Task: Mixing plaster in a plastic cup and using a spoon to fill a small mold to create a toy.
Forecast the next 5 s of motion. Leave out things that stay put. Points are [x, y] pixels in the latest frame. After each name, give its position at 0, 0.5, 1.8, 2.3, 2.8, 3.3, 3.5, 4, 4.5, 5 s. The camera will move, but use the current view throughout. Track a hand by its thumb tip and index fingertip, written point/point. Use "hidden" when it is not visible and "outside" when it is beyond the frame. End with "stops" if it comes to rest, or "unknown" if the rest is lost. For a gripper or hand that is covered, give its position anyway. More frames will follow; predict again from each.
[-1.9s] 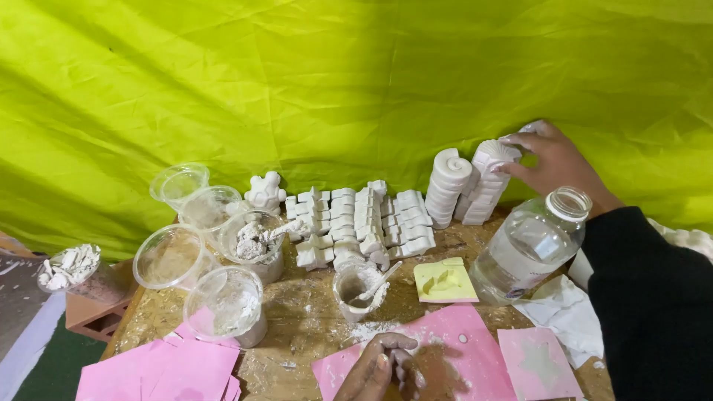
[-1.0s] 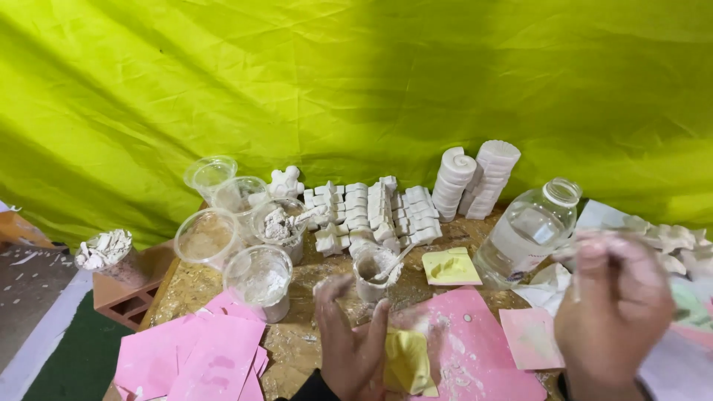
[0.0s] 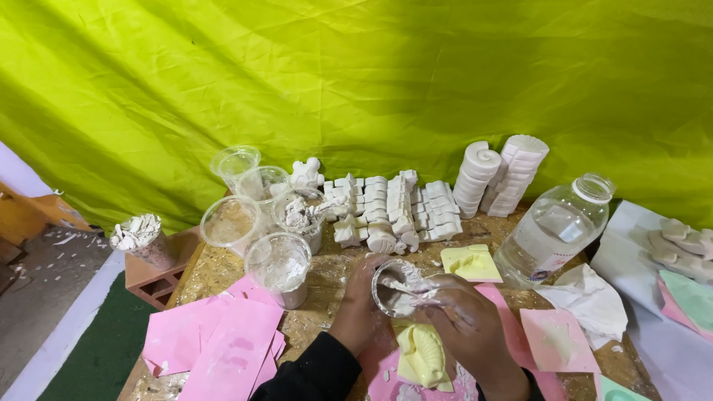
small plaster-coated mixing cup: [397, 288] [394, 289] [400, 296] [376, 271] [375, 267] [380, 269] [382, 268] [381, 269] [377, 271] [378, 277]
plaster-coated mixing spoon: [410, 290] [411, 291] [415, 307] [381, 279] stops
yellow silicone mold: [422, 355] [422, 355] [422, 355] [422, 355] [414, 349] [424, 333] [425, 338] [421, 340] [465, 258] [469, 261]
left hand: [393, 298]/[391, 255] [403, 305]/[395, 266] [389, 305]/[395, 267] [401, 287]/[367, 247] [401, 280]/[371, 249] [405, 285]/[376, 246] [406, 284]/[371, 245] [403, 285]/[372, 246] [396, 292]/[376, 262] [352, 337]/[347, 321]
right hand: [427, 306]/[430, 300] [421, 314]/[433, 307] [441, 321]/[437, 311] [420, 323]/[421, 316] [418, 395]/[414, 353] [442, 363]/[432, 348] [436, 377]/[428, 364] [440, 372]/[434, 355] [474, 281]/[469, 263] [466, 287]/[479, 254]

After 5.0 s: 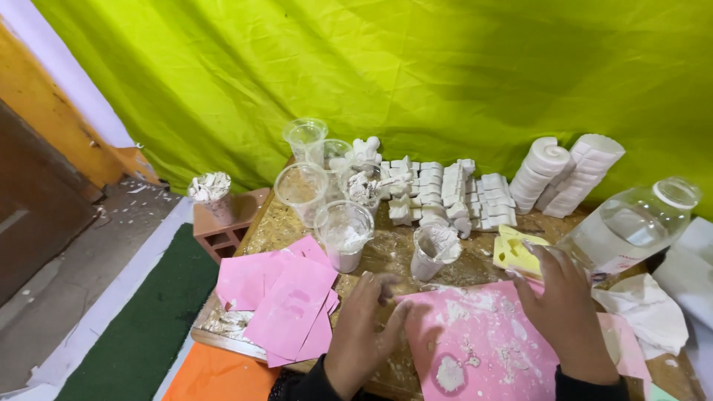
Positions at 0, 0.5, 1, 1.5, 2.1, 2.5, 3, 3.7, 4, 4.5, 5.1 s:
small pink paper sheet: [291, 305] [295, 288] [308, 312] [533, 379] [604, 343] [600, 338] [619, 337] [598, 343] outside outside outside
pink star mold: [622, 343] [622, 343] [622, 343] [622, 343] hidden hidden hidden [608, 374] [672, 372] outside outside
left hand: [409, 303]/[403, 288] [312, 316]/[305, 310] [313, 264]/[319, 255] [538, 379]/[533, 354] [579, 336]/[589, 327] [592, 342]/[590, 325] [581, 325]/[581, 317] [566, 292]/[622, 336] [576, 291]/[627, 320] [566, 289]/[608, 307] [553, 275]/[597, 287]
right hand: [517, 278]/[534, 248] [535, 303]/[549, 275] [517, 385]/[525, 361] [616, 387]/[601, 389] [659, 373]/[647, 352] [632, 373]/[643, 349] [602, 378]/[593, 332] [613, 399]/[593, 344] outside outside outside

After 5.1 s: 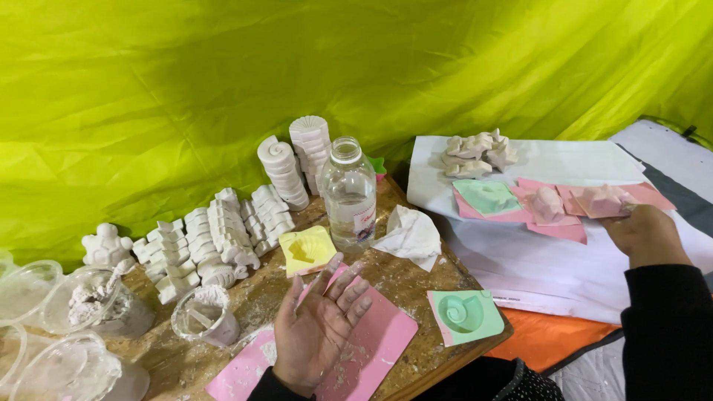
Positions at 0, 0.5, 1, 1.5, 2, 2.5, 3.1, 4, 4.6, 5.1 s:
small plaster-coated mixing cup: [206, 316] [206, 316] [206, 316] [206, 316] [206, 316] [241, 327] [282, 349] stops
clear plastic cup of plaster powder: [80, 372] [80, 372] [80, 372] [80, 372] [79, 386] [87, 388] [220, 385] [244, 388] [245, 378] [246, 374]
clear plastic spoon: hidden hidden hidden hidden hidden hidden outside [265, 400] [279, 361] [329, 304]
left hand: [297, 275]/[340, 257] [298, 274]/[340, 257] [322, 313]/[328, 316] [139, 396]/outside [122, 383]/[65, 373] [134, 387]/[71, 374] [252, 397]/[200, 354] [267, 400]/[220, 361] [273, 397]/[218, 353] [273, 396]/[223, 353]
right hand: [603, 217]/[623, 223] [621, 220]/[626, 211] unknown

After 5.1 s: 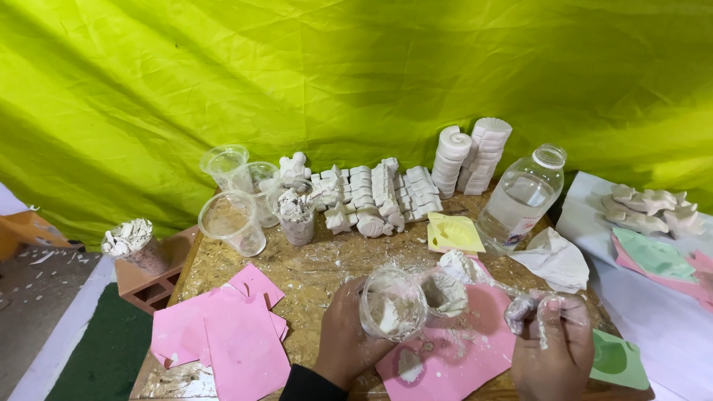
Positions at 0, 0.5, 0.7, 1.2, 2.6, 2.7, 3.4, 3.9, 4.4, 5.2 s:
clear plastic cup of plaster powder: [392, 304] [394, 304] [394, 305] [404, 320] [397, 307] [397, 307] [400, 307] [403, 319] [401, 316] [400, 307]
clear plastic spoon: [481, 278] [469, 303] [497, 290] [412, 333] [483, 285] [483, 291] [471, 306] [423, 333] [416, 331] [490, 277]
left hand: [406, 332]/[372, 281] [408, 332]/[374, 280] [409, 332]/[374, 282] [411, 342]/[385, 293] [409, 337]/[375, 284] [409, 336]/[376, 284] [411, 338]/[379, 286] [409, 343]/[383, 291] [410, 342]/[381, 290] [411, 339]/[379, 285]
right hand: [551, 304]/[540, 307] [497, 340]/[495, 322] [536, 341]/[528, 328] [430, 360]/[424, 335] [556, 312]/[540, 309] [547, 316]/[529, 315] [507, 348]/[493, 334] [454, 372]/[445, 358] [458, 338]/[440, 344] [556, 309]/[539, 305]

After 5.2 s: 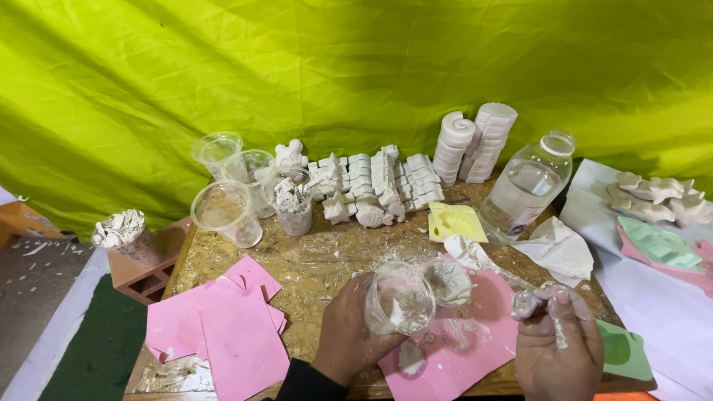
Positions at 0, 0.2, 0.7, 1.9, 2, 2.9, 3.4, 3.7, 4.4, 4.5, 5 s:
small plaster-coated mixing cup: [448, 284] [448, 284] [448, 284] [448, 284] [448, 284] [452, 276] [428, 255] stops
plaster-coated mixing spoon: hidden hidden hidden hidden hidden [462, 289] [446, 271] stops
clear plastic cup of plaster powder: [400, 299] [399, 299] [400, 299] [269, 242] stops
clear plastic spoon: [492, 267] [488, 279] [474, 298] hidden hidden hidden hidden hidden hidden hidden hidden
clear plastic water bottle: [525, 188] [525, 188] [525, 188] [530, 188] [530, 186] [530, 183] [498, 202] [486, 209] stops
left hand: [411, 331]/[378, 276] [411, 330]/[378, 276] [414, 330]/[379, 275] [303, 247]/[239, 235] [305, 245]/[236, 237] [452, 308]/[460, 253] [445, 286]/[437, 245] [442, 289]/[433, 239] stops
right hand: [560, 299]/[542, 296] [541, 313]/[524, 310] [504, 340]/[492, 327] [500, 190]/[589, 173] [495, 192]/[582, 177] [491, 200]/[562, 178] [469, 216]/[523, 183] [465, 217]/[519, 202] [484, 219]/[515, 217] [484, 219]/[518, 219] [488, 218]/[513, 215]

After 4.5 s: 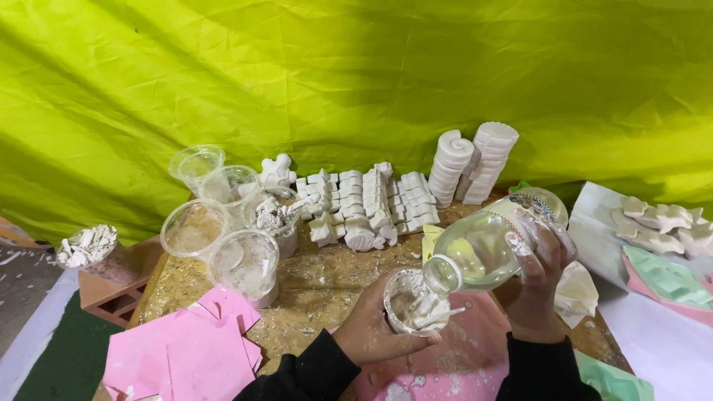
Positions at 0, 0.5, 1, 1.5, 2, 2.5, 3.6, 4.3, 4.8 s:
plaster-coated mixing spoon: [441, 316] [442, 316] [441, 315] [439, 317] [435, 313] [422, 306] [425, 306] [427, 297] [429, 287]
clear plastic water bottle: [490, 244] [490, 243] [487, 246] [534, 218] [550, 219] stops
left hand: [436, 338]/[427, 276] [436, 337]/[426, 274] [436, 337]/[425, 273] [438, 339]/[420, 277] [438, 339]/[419, 273] [433, 331]/[405, 262] [438, 330]/[430, 270] [436, 328]/[423, 264] [442, 329]/[429, 271]
right hand: [484, 248]/[521, 251] [488, 248]/[516, 248] [482, 250]/[519, 245] [491, 235]/[575, 211] [511, 219]/[584, 211] [467, 290]/[462, 253] [435, 303]/[422, 296] [432, 292]/[426, 282] [442, 283]/[436, 270]

